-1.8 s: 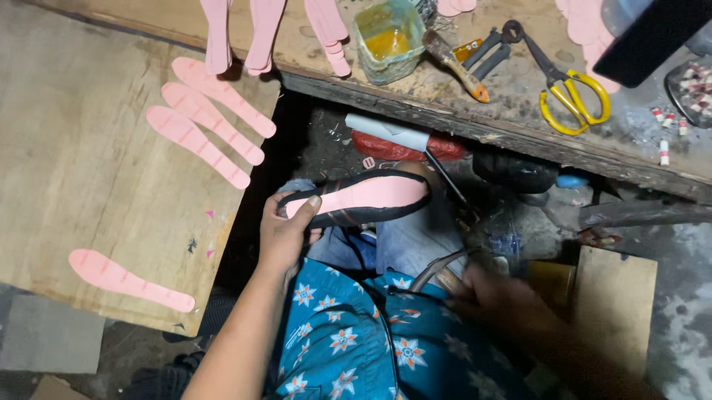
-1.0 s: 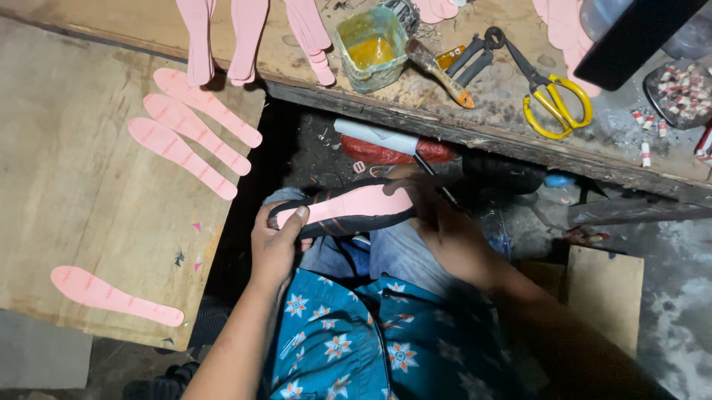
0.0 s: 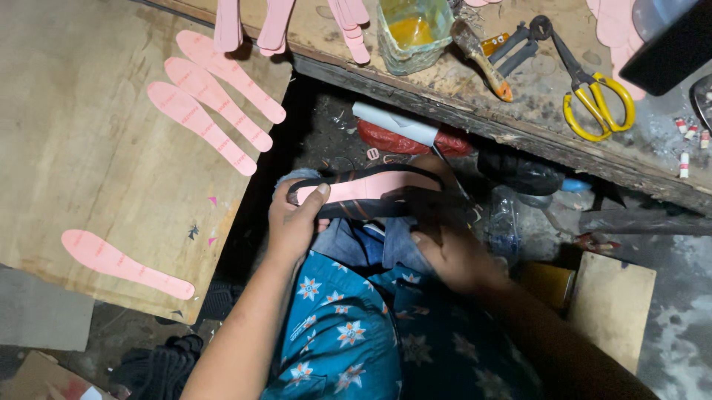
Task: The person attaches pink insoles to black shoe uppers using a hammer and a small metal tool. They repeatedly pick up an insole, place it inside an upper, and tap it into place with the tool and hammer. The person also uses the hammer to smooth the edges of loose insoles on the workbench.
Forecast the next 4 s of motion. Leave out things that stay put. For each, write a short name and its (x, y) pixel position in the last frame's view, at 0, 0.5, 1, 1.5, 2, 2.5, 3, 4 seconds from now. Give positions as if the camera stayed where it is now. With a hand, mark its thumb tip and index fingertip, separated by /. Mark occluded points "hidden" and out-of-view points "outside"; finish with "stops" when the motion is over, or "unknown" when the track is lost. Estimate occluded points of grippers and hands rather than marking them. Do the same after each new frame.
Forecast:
wooden-handled hammer: (425, 213) (395, 213) (385, 213) (389, 228) (347, 244) (331, 245) (439, 305) (443, 313)
black shoe upper on a last: (365, 192) (365, 198) (364, 209) (364, 216) (371, 224) (369, 231) (362, 234) (433, 208)
left hand: (324, 187)/(313, 182) (326, 195)/(316, 190) (327, 206)/(317, 200) (320, 217)/(315, 207) (301, 232)/(305, 217) (325, 252)/(304, 226) (322, 256)/(304, 229) (374, 289)/(372, 232)
right hand: (415, 241)/(417, 223) (390, 235)/(383, 203) (384, 251)/(392, 230) (376, 252)/(376, 211) (346, 277)/(355, 264) (339, 286)/(346, 269) (435, 339)/(444, 308) (505, 316)/(480, 250)

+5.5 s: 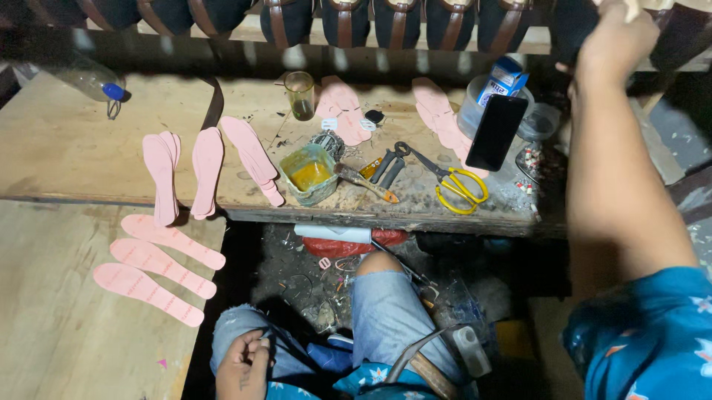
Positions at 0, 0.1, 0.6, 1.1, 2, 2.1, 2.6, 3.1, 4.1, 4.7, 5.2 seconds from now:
black shoe upper on a last: hidden (598, 34) (406, 215) (340, 313) (318, 333) (318, 334) (317, 335) (307, 346) (320, 319) (327, 322) (331, 321)
pink insole: (146, 291) (146, 291) (146, 291) (146, 291) (146, 291) (150, 292) (114, 315) (345, 280) (334, 311) (332, 318) (329, 320)
left hand: (271, 329)/(267, 317) (270, 330)/(266, 319) (355, 344)/(341, 306) (313, 358)/(293, 310) (201, 320)/(179, 312) (212, 327)/(187, 311) (65, 398)/(72, 390) (261, 373)/(241, 350) (245, 344)/(264, 322) (270, 350)/(265, 325) (272, 349)/(268, 325)

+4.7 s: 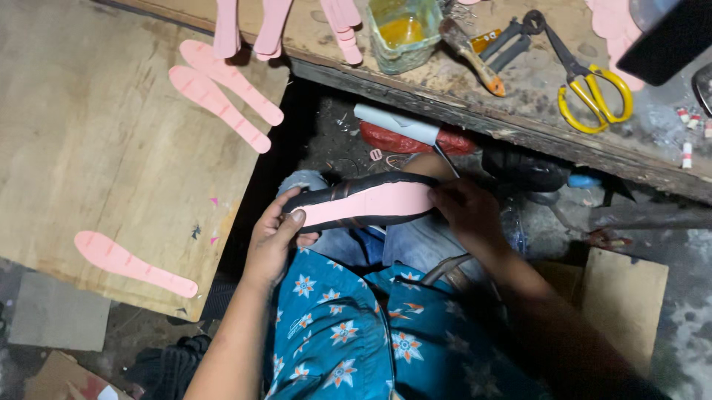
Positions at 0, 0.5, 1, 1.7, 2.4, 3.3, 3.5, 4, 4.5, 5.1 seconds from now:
wooden-handled hammer: (456, 278) (456, 278) (456, 278) (456, 278) (464, 209) (507, 192) (447, 213) (374, 194) (385, 220) (369, 199)
pink insole: (365, 203) (364, 204) (349, 209) (357, 197) (363, 193) (361, 188) (358, 191) (352, 194) (353, 194) (346, 199)
left hand: (300, 213)/(300, 191) (303, 212)/(303, 191) (333, 218)/(312, 192) (325, 200)/(298, 188) (316, 192)/(305, 186) (314, 188)/(302, 188) (313, 186)/(300, 184) (310, 192)/(298, 189) (309, 196)/(300, 189) (293, 201)/(290, 190)
right hand: (433, 194)/(437, 193) (431, 197)/(438, 203) (370, 216)/(380, 173) (395, 240)/(411, 196) (450, 230)/(463, 210) (464, 220)/(466, 216) (438, 244)/(445, 228) (372, 231)/(385, 215) (378, 232)/(387, 217) (348, 232)/(369, 197)

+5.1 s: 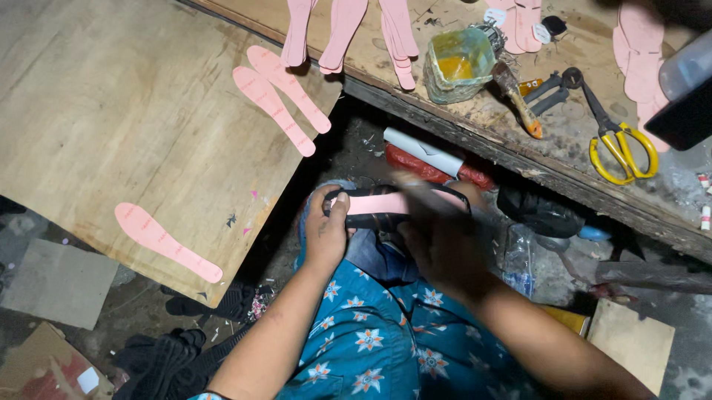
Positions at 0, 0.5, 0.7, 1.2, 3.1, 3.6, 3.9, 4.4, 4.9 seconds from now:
wooden-handled hammer: (423, 202) (389, 199) (409, 202) (382, 205) (477, 304) stops
black shoe upper on a last: (392, 207) (398, 206) (392, 206) (400, 204) outside outside outside outside hidden
black shoe upper on a last: hidden hidden hidden hidden outside outside outside outside (465, 200)
pink insole: (389, 203) (402, 202) (388, 204) (402, 202) (270, 107) stops
left hand: (346, 196)/(343, 186) (350, 205)/(340, 186) (360, 214)/(337, 188) (362, 213)/(342, 186) (349, 194)/(352, 187) (347, 191)/(352, 186) (346, 192)/(350, 188) (352, 198)/(354, 191) (476, 249)/(459, 212)
right hand: (403, 228)/(423, 200) (396, 238)/(404, 225) (387, 235)/(394, 221) (387, 246)/(391, 243) outside unknown

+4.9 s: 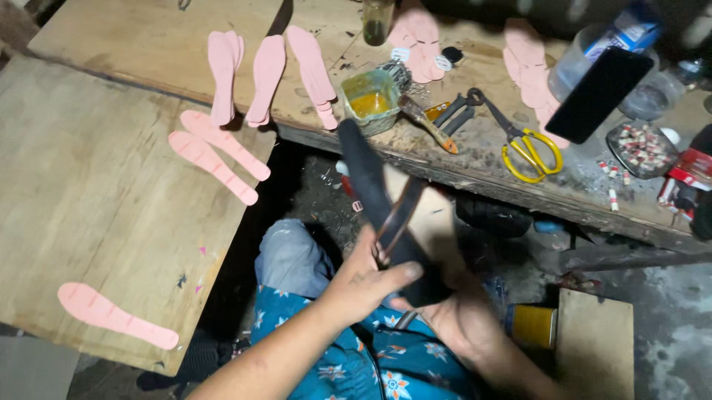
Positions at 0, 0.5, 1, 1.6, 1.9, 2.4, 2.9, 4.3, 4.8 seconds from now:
black shoe upper on a last: (395, 217) (355, 250) (352, 256) (350, 253) (347, 254) (349, 254) (347, 250) (342, 242) (341, 244)
pink insole: (115, 318) (115, 318) (115, 318) (115, 318) (105, 311) (109, 311) (98, 319) (349, 245) (346, 246)
left hand: (410, 261)/(393, 229) (336, 278)/(339, 230) (219, 267)/(183, 248) (188, 347)/(160, 328) (182, 345)/(167, 329) (173, 339)/(161, 340) (97, 353)/(86, 363) (265, 244)/(286, 230) (291, 250)/(286, 231)
right hand: (450, 270)/(425, 236) (401, 247)/(408, 216) (397, 260)/(399, 222) (392, 253)/(393, 217) (391, 256)/(393, 216) (394, 254)/(396, 216) (392, 250)/(394, 213) (399, 228)/(395, 224) (400, 227)/(405, 214)

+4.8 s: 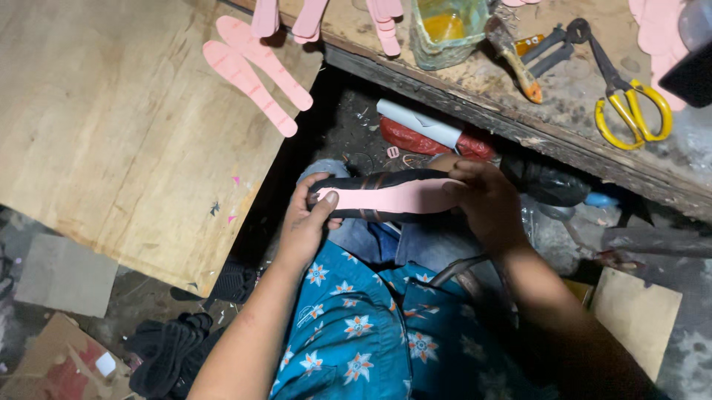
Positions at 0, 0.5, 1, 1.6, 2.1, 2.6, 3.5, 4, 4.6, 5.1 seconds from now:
wooden-handled hammer: (467, 280) (467, 280) (467, 280) (467, 280) (467, 280) (531, 220) (509, 211) (375, 196) (398, 206) (382, 206)
black shoe upper on a last: (385, 196) (385, 198) (386, 197) (360, 191) (374, 190) (378, 194) (373, 188) stops
pink insole: (389, 198) (392, 200) (393, 199) (349, 199) (377, 190) (383, 194) (377, 184) stops
left hand: (334, 195)/(328, 174) (329, 198)/(327, 179) (331, 197)/(326, 178) (354, 203)/(313, 175) (341, 187)/(315, 169) (341, 192)/(319, 177) (335, 177)/(315, 169) (333, 184)/(310, 172) (334, 186)/(316, 172) (330, 186)/(318, 171)
right hand: (454, 186)/(460, 172) (458, 196)/(462, 201) (456, 195)/(468, 186) (364, 208)/(367, 169) (416, 236)/(436, 200) (506, 263)/(513, 250) (463, 243)/(472, 225) (383, 233)/(397, 218) (392, 219)/(406, 204) (388, 246)/(397, 231)

